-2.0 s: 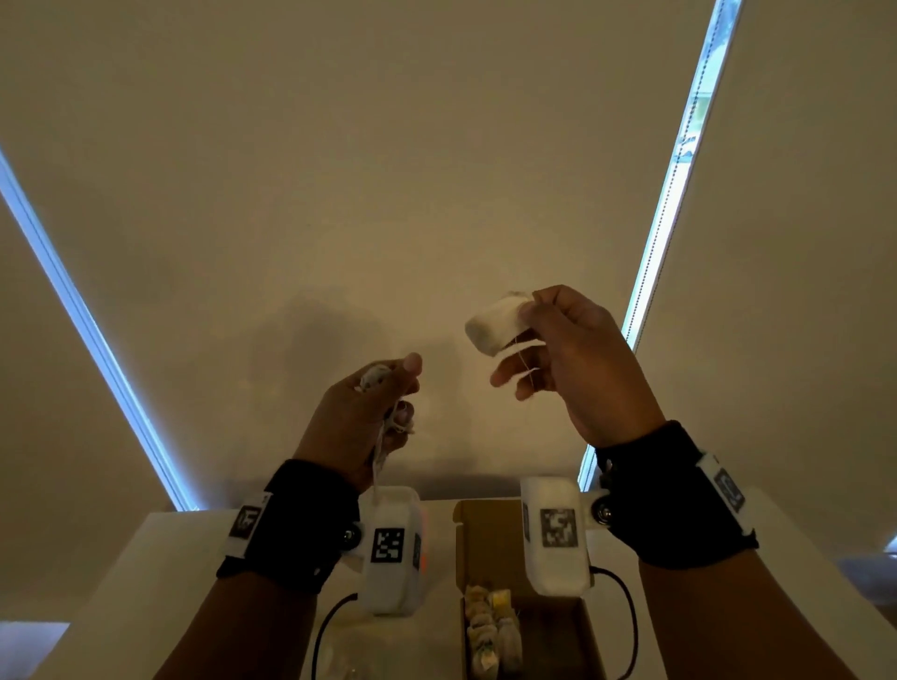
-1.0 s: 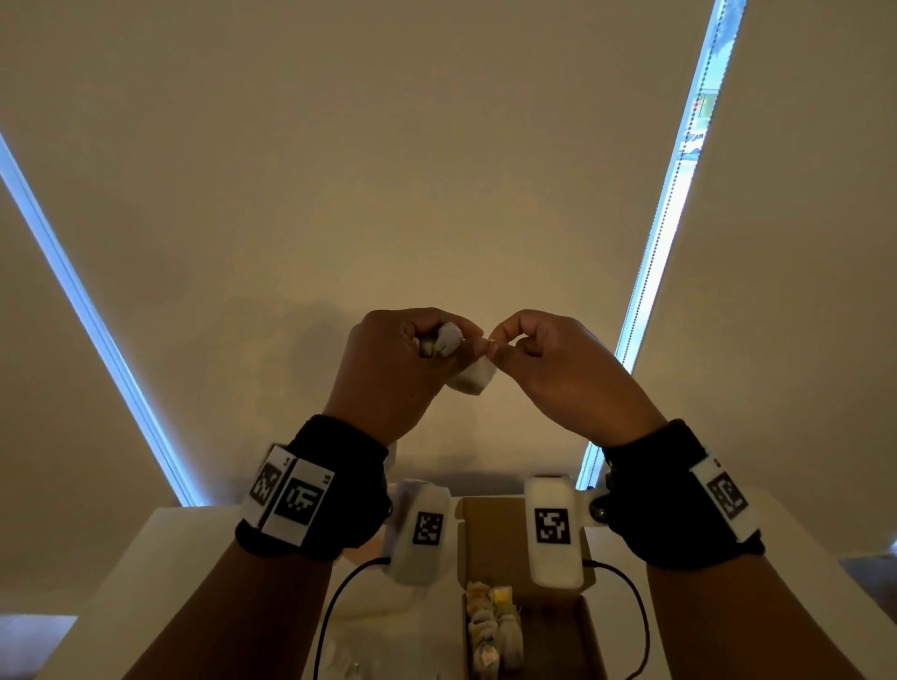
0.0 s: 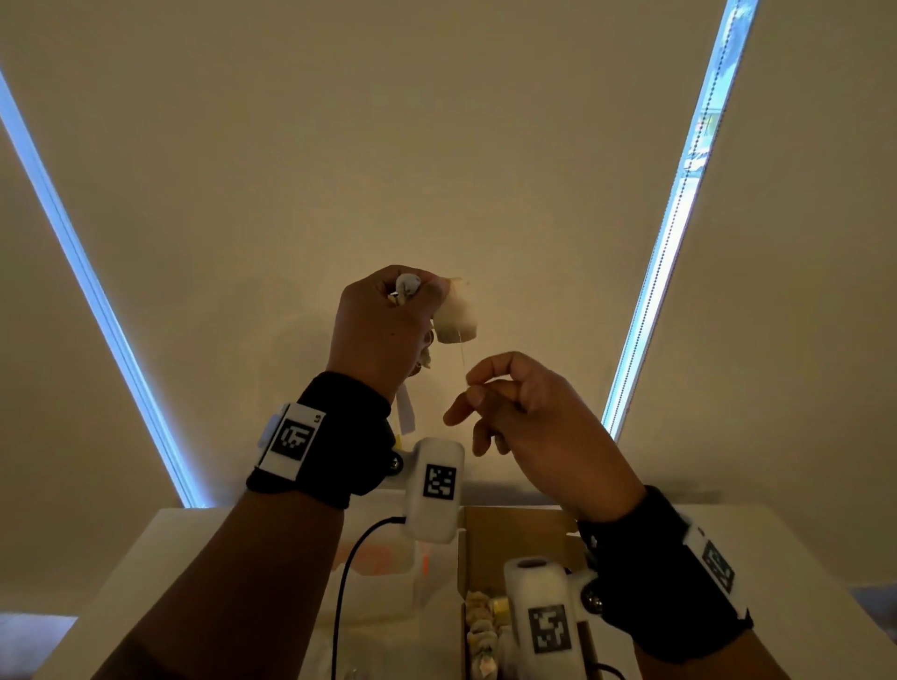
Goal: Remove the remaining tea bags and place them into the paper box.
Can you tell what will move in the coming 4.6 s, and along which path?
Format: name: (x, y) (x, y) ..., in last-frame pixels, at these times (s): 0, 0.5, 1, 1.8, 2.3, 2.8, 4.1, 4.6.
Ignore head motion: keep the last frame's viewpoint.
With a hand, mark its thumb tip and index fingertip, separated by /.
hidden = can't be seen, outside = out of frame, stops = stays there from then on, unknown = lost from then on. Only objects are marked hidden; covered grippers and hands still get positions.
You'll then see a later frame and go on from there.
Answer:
bunch of tea bags: (408, 292) (425, 300) (444, 335) (418, 315) (420, 314) (414, 361) (387, 350) (434, 333)
white tea bag without tag: (454, 311) (470, 326) (479, 371) (460, 342) (478, 337) (528, 368) (560, 301) (554, 305)
tea bag with yellow tag: hidden hidden hidden hidden hidden (420, 326) (497, 298) (488, 306)
left hand: (438, 280)/(444, 293) (461, 289)/(468, 301) (477, 338)/(476, 343) (444, 312)/(448, 322) (451, 301)/(468, 316) (406, 268)/(470, 331) (434, 339)/(423, 342) (480, 328)/(475, 272)
right hand: (473, 387)/(468, 385) (494, 368)/(480, 373) (501, 311)/(491, 301) (541, 320)/(525, 324) (480, 313)/(482, 320) (513, 337)/(489, 307) (522, 297)/(515, 307) (507, 304)/(499, 321)

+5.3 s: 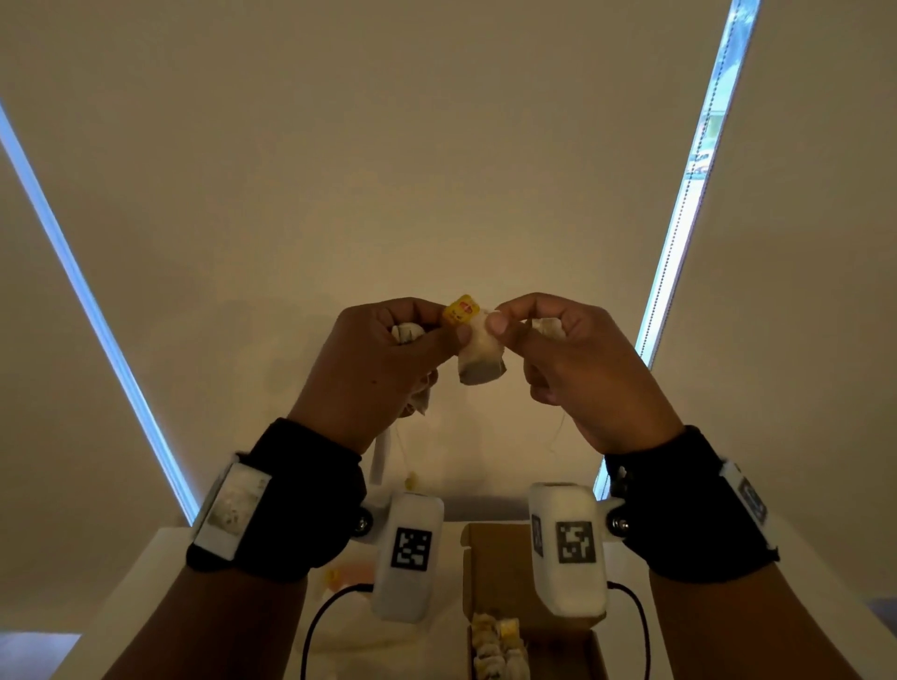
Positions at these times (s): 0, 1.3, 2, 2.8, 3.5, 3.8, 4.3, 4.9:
bunch of tea bags: (411, 344) (414, 326) (423, 334) (418, 354) (436, 350) (431, 336) (425, 326) (417, 323)
white tea bag without tag: (548, 331) (534, 378) (531, 394) (567, 419) (548, 336) (553, 340) (562, 320) (548, 318)
tea bag with yellow tag: (479, 346) (465, 344) (470, 354) (470, 347) (471, 366) (474, 352) (478, 334) (476, 319)
left hand: (462, 323)/(461, 336) (449, 301)/(460, 305) (452, 310)/(465, 319) (459, 305)/(478, 320) (466, 331)/(467, 358) (479, 307)/(480, 335) (468, 292)/(480, 313) (465, 292)/(481, 303)
right hand: (497, 315)/(491, 327) (498, 377)/(485, 407) (481, 393)/(475, 423) (505, 376)/(500, 394) (497, 330)/(486, 350) (504, 332)/(492, 351) (511, 289)/(505, 303) (509, 316)/(505, 301)

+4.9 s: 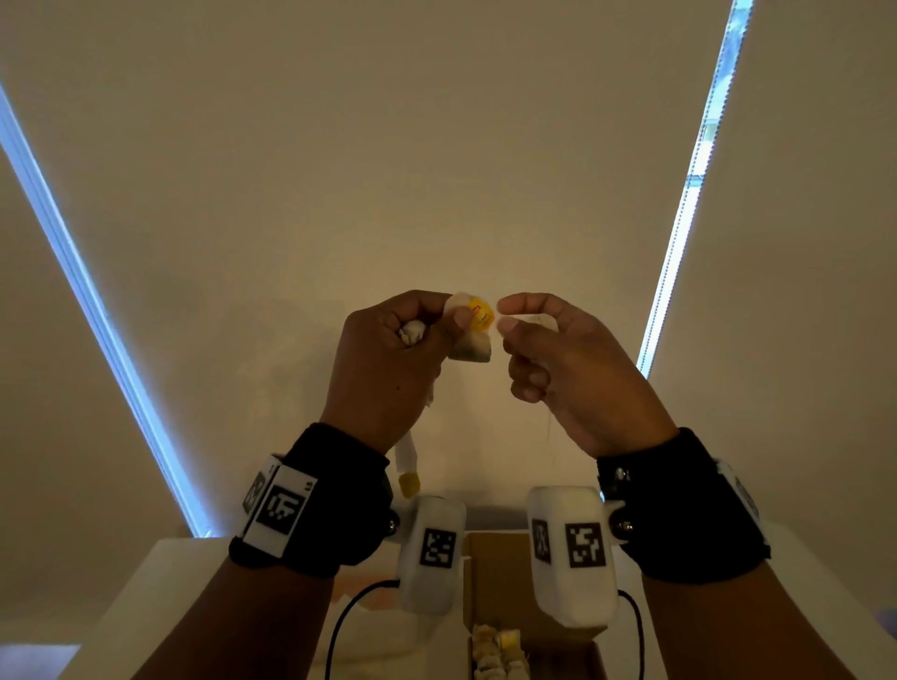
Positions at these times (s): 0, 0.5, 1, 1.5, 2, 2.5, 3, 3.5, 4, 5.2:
bunch of tea bags: (412, 334) (384, 337) (402, 347) (406, 349) (423, 348) (442, 363) (479, 436) (494, 598) outside (442, 502)
white tea bag without tag: (541, 328) (522, 344) (485, 327) (475, 345) (486, 345) (505, 352) (523, 427) (530, 586) outside hidden
tea bag with yellow tag: (469, 329) (443, 331) (470, 352) (468, 349) (483, 346) (504, 353) (524, 427) (528, 584) outside hidden
left hand: (459, 303)/(474, 313) (432, 310)/(441, 314) (459, 335)/(454, 323) (457, 326)/(460, 327) (474, 321)/(477, 325) (491, 344)/(491, 341) (520, 423)/(515, 422) (526, 583)/(520, 581) (507, 673)/(505, 666) (429, 433)/(473, 460)
right hand: (502, 326)/(499, 312) (515, 336)/(525, 315) (485, 344)/(511, 329) (493, 345)/(491, 332) (487, 364)/(483, 341) (505, 367)/(507, 334) (527, 436)/(521, 419) (539, 592)/(533, 588) outside (459, 482)/(465, 479)

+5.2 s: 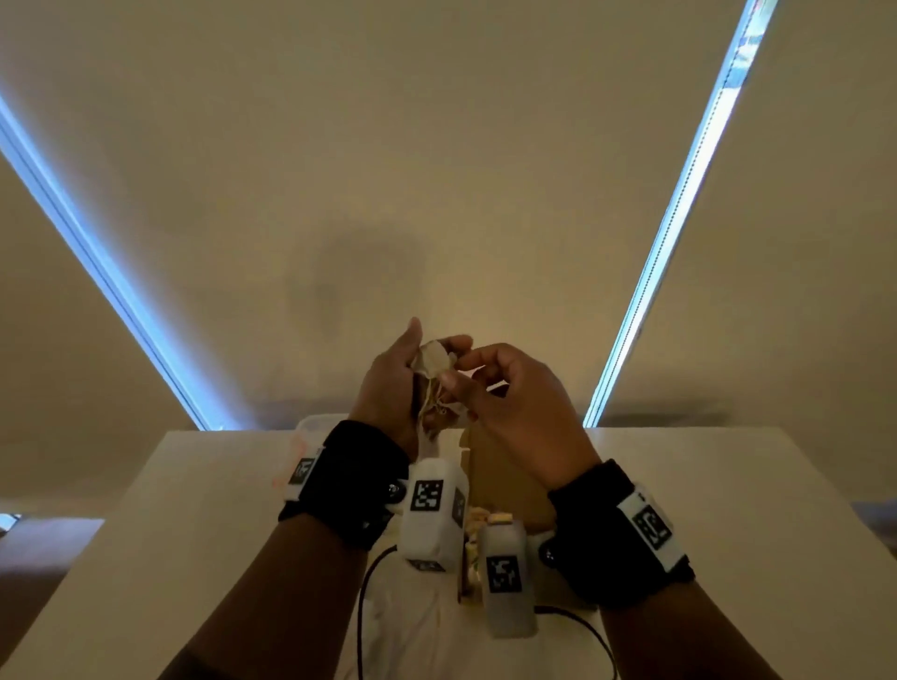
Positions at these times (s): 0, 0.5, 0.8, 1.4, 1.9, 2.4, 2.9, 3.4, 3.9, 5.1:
bunch of tea bags: (430, 393) (428, 365) (450, 361) (449, 320) (342, 275) (315, 313) (383, 306) (413, 298) (389, 286) (406, 288)
tea bag with yellow tag: (435, 359) (439, 316) (477, 302) (503, 299) (404, 286) (376, 259) (447, 240) (551, 225) hidden (554, 312)
tea bag with yellow tag: hidden hidden hidden hidden hidden hidden hidden hidden (441, 294) (490, 210)
left hand: (416, 321)/(465, 350) (422, 261)/(495, 315) (442, 244)/(504, 314) (506, 291)/(502, 278) (387, 232)/(402, 261) (354, 223)/(369, 230) (426, 207)/(444, 226) (396, 213)/(465, 237) (365, 176)/(399, 225) (475, 194)/(481, 219)
right hand: (446, 370)/(454, 367) (443, 303)/(443, 304) (482, 290)/(486, 297) (518, 260)/(517, 248) (406, 251)/(418, 225) (393, 259)/(406, 214) (453, 216)/(461, 207) (555, 199)/(571, 176) (459, 246)/(453, 314) (532, 225)/(509, 233)

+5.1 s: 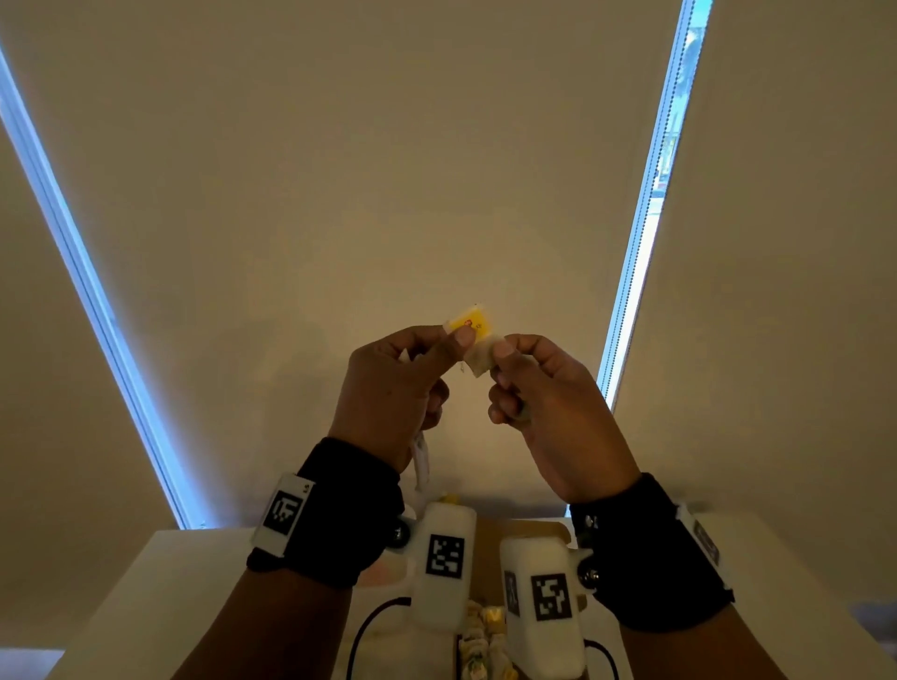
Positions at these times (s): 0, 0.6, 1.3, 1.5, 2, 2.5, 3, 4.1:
bunch of tea bags: (418, 393) (413, 385) hidden hidden hidden (466, 394) (488, 552) hidden
tea bag with yellow tag: (520, 408) (517, 369) (490, 356) (492, 353) (497, 344) (512, 366) (519, 531) (518, 625)
tea bag with yellow tag: (474, 341) (470, 345) (483, 352) (484, 350) (493, 341) (508, 363) (517, 530) (516, 621)
left hand: (463, 332)/(467, 346) (459, 332)/(461, 342) (462, 336)/(470, 344) (459, 329)/(474, 341) (504, 363)/(499, 356) (516, 387)/(506, 384) (525, 555)/(515, 545) outside
right hand: (501, 350)/(486, 354) (517, 355)/(529, 338) (498, 354)/(528, 349) (500, 351)/(526, 350) (511, 346)/(509, 333) (518, 383)/(515, 350) (520, 546)/(519, 521) (529, 640)/(515, 631)

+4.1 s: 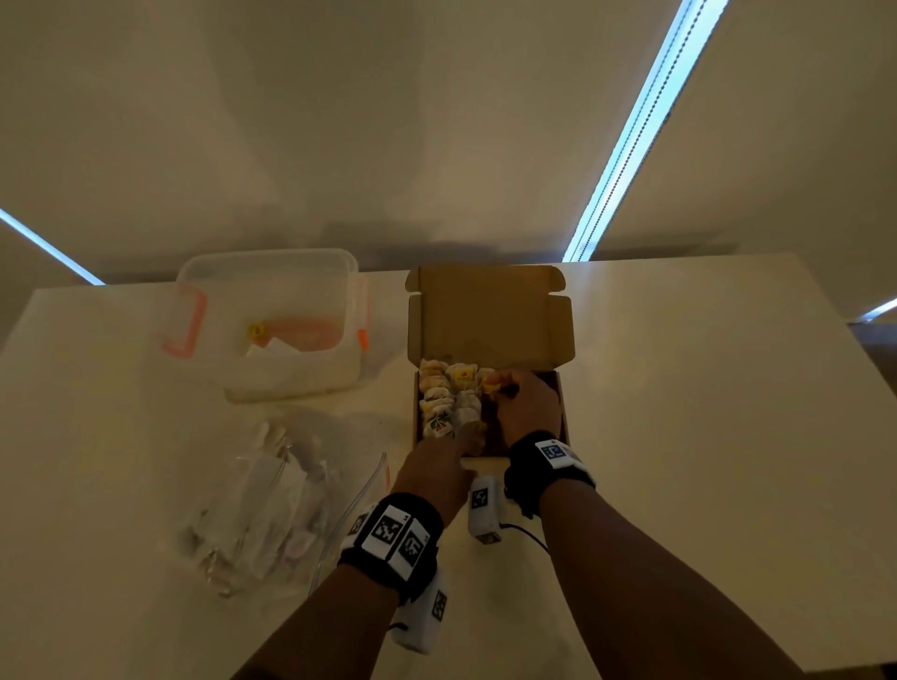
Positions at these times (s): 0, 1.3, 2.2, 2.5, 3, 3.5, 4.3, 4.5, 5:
bunch of tea bags: hidden (255, 42) outside outside outside outside hidden hidden hidden
tea bag with yellow tag: (492, 383) (474, 402) stops
tea bag with yellow tag: (489, 379) (472, 397) stops
white tea bag: hidden (286, 19) outside outside outside outside hidden hidden hidden
left hand: (471, 464)/(481, 431) outside outside outside outside outside unknown
right hand: (503, 393)/(488, 385) (58, 56)/outside unknown

